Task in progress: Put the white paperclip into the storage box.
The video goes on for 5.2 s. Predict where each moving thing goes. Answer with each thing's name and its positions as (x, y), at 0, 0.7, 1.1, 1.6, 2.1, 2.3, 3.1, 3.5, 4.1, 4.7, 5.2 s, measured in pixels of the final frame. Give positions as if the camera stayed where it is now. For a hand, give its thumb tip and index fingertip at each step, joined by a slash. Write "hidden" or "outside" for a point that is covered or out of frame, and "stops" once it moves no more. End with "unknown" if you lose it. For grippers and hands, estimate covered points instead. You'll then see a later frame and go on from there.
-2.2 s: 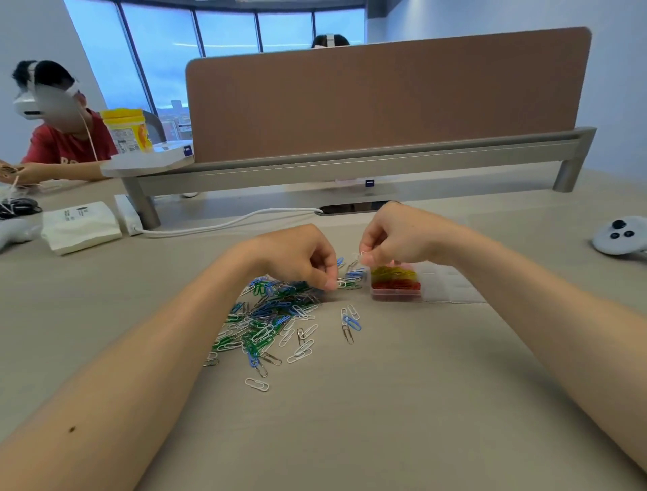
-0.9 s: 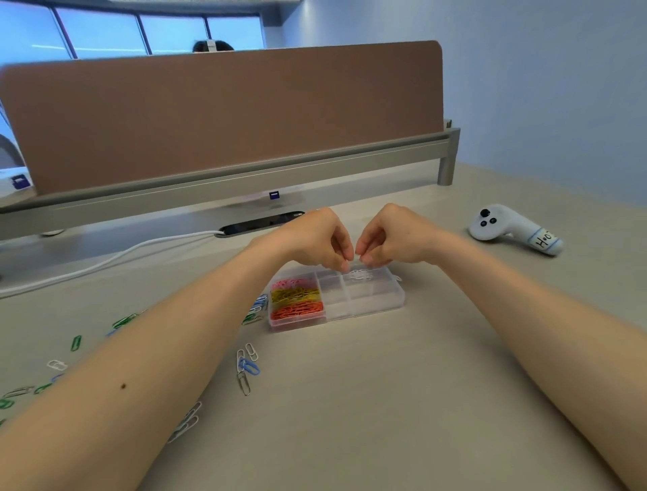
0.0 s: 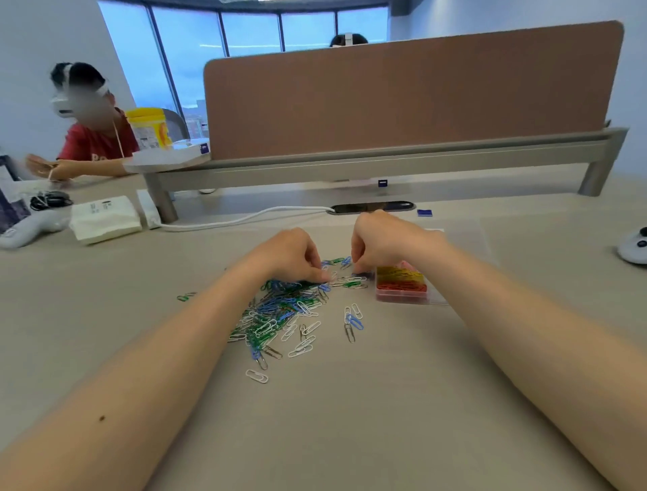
white paperclip: hidden hidden hidden hidden hidden hidden (332, 280) (324, 260) (368, 254) (471, 249) hidden
white paperclip: hidden hidden hidden hidden hidden hidden hidden hidden (397, 248) (477, 257) hidden
left hand: (332, 277)/(320, 273) (335, 276)/(324, 270) (323, 268)/(323, 271) (314, 266)/(317, 263) (329, 283)/(329, 283) (326, 281)/(327, 282) (333, 288)/(332, 277) (329, 276)/(330, 264) (360, 255)/(364, 248) (472, 243)/(471, 237) (443, 228)/(443, 227)
right hand: (352, 271)/(354, 265) (354, 276)/(356, 271) (355, 271)/(359, 271) (343, 275)/(345, 272) (356, 281)/(359, 278) (357, 280)/(358, 276) (355, 283)/(358, 278) (355, 284)/(360, 278) (400, 242)/(399, 244) (486, 257)/(480, 252) (475, 246)/(468, 242)

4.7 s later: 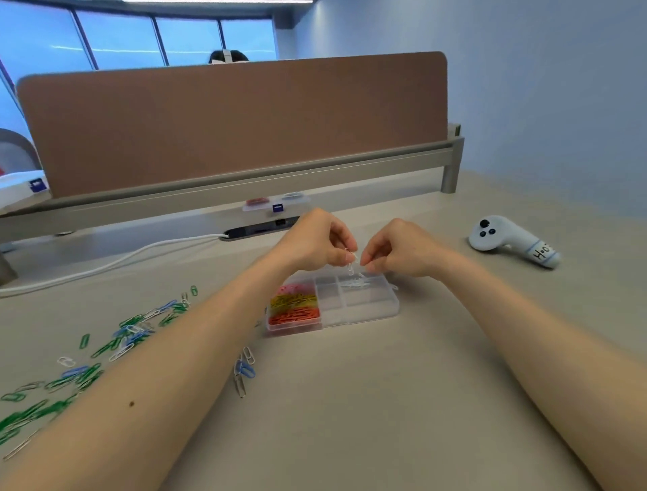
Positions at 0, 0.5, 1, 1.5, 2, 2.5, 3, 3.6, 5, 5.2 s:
white paperclip: hidden hidden hidden (245, 311) (230, 299) hidden hidden (205, 322) (339, 260) (358, 272)
white paperclip: hidden hidden hidden hidden hidden hidden hidden (177, 345) (322, 262) (349, 272)
left hand: (353, 258)/(352, 252) (324, 248)/(324, 247) (189, 296)/(189, 293) (171, 343)/(174, 332) (175, 346)/(179, 332) (169, 349)/(173, 337) (169, 337)/(169, 336) (173, 349)/(172, 343) (313, 259)/(318, 256) (342, 269)/(345, 263)
right hand: (367, 269)/(362, 265) (356, 261)/(349, 258) (225, 295)/(223, 292) (251, 312)/(251, 306) (232, 301)/(226, 304) (203, 343)/(213, 328) (208, 330)/(211, 326) (214, 318)/(215, 323) (351, 258)/(350, 260) (361, 272)/(360, 269)

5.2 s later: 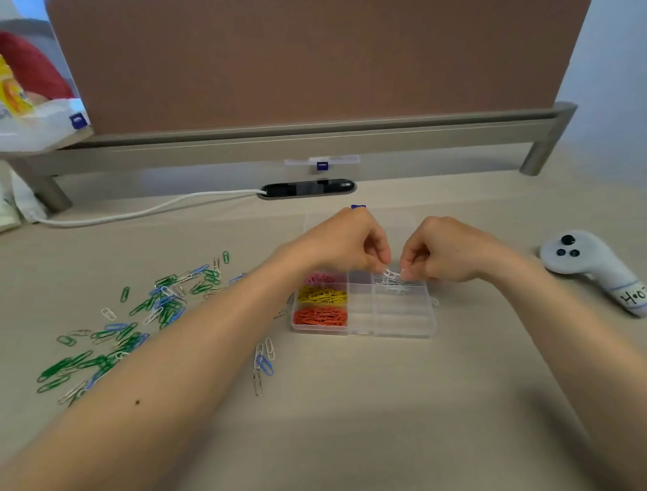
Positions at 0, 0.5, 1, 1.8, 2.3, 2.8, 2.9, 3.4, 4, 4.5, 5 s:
white paperclip: hidden hidden hidden (199, 258) (191, 253) (162, 271) (162, 269) (167, 268) (169, 262) (170, 259) (172, 255)
white paperclip: hidden hidden hidden (183, 269) (188, 255) (165, 278) (167, 277) (171, 274) (174, 269) stops
left hand: (381, 268)/(386, 262) (287, 247)/(291, 244) (183, 272)/(185, 265) (172, 273)/(175, 268) (186, 259)/(187, 256) (148, 287)/(145, 270) (120, 306)/(121, 291) (157, 316)/(152, 308) (152, 309)/(146, 308) (149, 316)/(147, 320) (148, 306)/(157, 297)
right hand: (402, 276)/(402, 273) (337, 263)/(331, 262) (225, 267)/(233, 268) (219, 269)/(212, 271) (189, 267)/(192, 266) (169, 277)/(169, 279) (169, 275)/(169, 276) (173, 274)/(172, 273) (176, 266)/(177, 269) (177, 265)/(176, 267) (177, 260)/(178, 262)

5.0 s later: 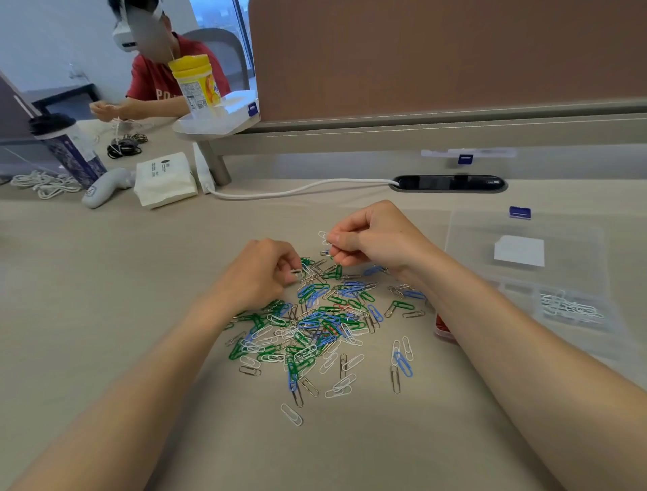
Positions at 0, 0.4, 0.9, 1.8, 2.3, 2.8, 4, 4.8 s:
clear plastic storage box: (523, 312) (523, 312) (523, 312) (523, 312) (523, 312) (523, 312) (523, 312) (513, 327)
white paperclip: (323, 236) (327, 233) (327, 230) (322, 236) (322, 241) (325, 241) (578, 295) hidden
white paperclip: (296, 271) (307, 268) (304, 268) (283, 298) (302, 310) (308, 307) (566, 289) hidden
left hand: (291, 278)/(299, 271) (300, 269)/(312, 267) (293, 271)/(309, 273) (273, 299)/(283, 304) (296, 314)/(309, 312) (301, 304)/(304, 305) (558, 278)/(568, 275) (534, 299)/(532, 283)
right hand: (327, 241)/(328, 243) (331, 237)/(332, 240) (331, 235)/(331, 237) (327, 241)/(327, 244) (328, 246)/(328, 250) (330, 246)/(331, 249) (597, 303)/(593, 295) (575, 296)/(576, 297)

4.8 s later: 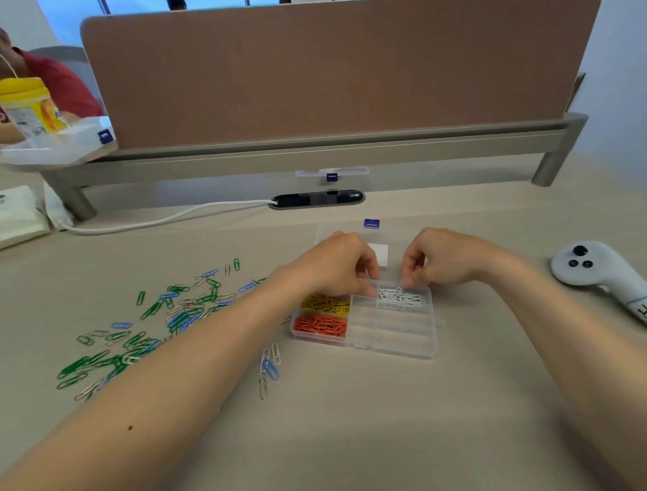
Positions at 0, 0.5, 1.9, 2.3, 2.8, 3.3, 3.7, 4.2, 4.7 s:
small bunch of white paperclips: hidden hidden hidden hidden (251, 293) (252, 288) (240, 280) hidden hidden
left hand: (377, 290)/(376, 277) (375, 285)/(377, 278) (208, 300)/(207, 298) (217, 312)/(214, 310) (243, 298)/(240, 293) (242, 295)/(243, 295) (239, 283)/(240, 285) (191, 330)/(198, 318) (196, 333)/(198, 325)
right hand: (406, 282)/(406, 284) (405, 291)/(409, 286) (252, 303)/(251, 300) (247, 306)/(250, 305) (257, 290)/(255, 290) (261, 280)/(257, 284) (239, 285)/(243, 288) (239, 277)/(233, 284) (226, 281)/(220, 285)

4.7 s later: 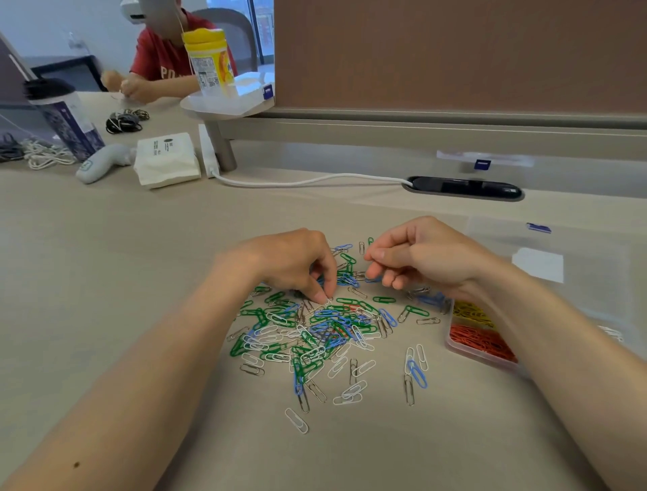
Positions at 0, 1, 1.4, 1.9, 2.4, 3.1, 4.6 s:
small bunch of white paperclips: hidden (404, 252) (406, 251) (406, 251) (386, 267) (363, 294) (550, 273)
white paperclip: hidden hidden (370, 299) (357, 278) (374, 247) hidden hidden
few white paperclips: hidden hidden hidden hidden hidden (278, 335) (426, 281)
left hand: (328, 303)/(331, 296) (375, 311)/(370, 297) (368, 303)/(363, 296) (340, 275)/(356, 268) (377, 257)/(370, 245) (272, 352)/(281, 312) (422, 277)/(424, 272)
right hand: (371, 258)/(365, 261) (389, 233)/(380, 240) (391, 231)/(381, 239) (391, 230)/(378, 240) (371, 242)/(357, 251) (334, 277)/(329, 295) (510, 262)/(491, 264)

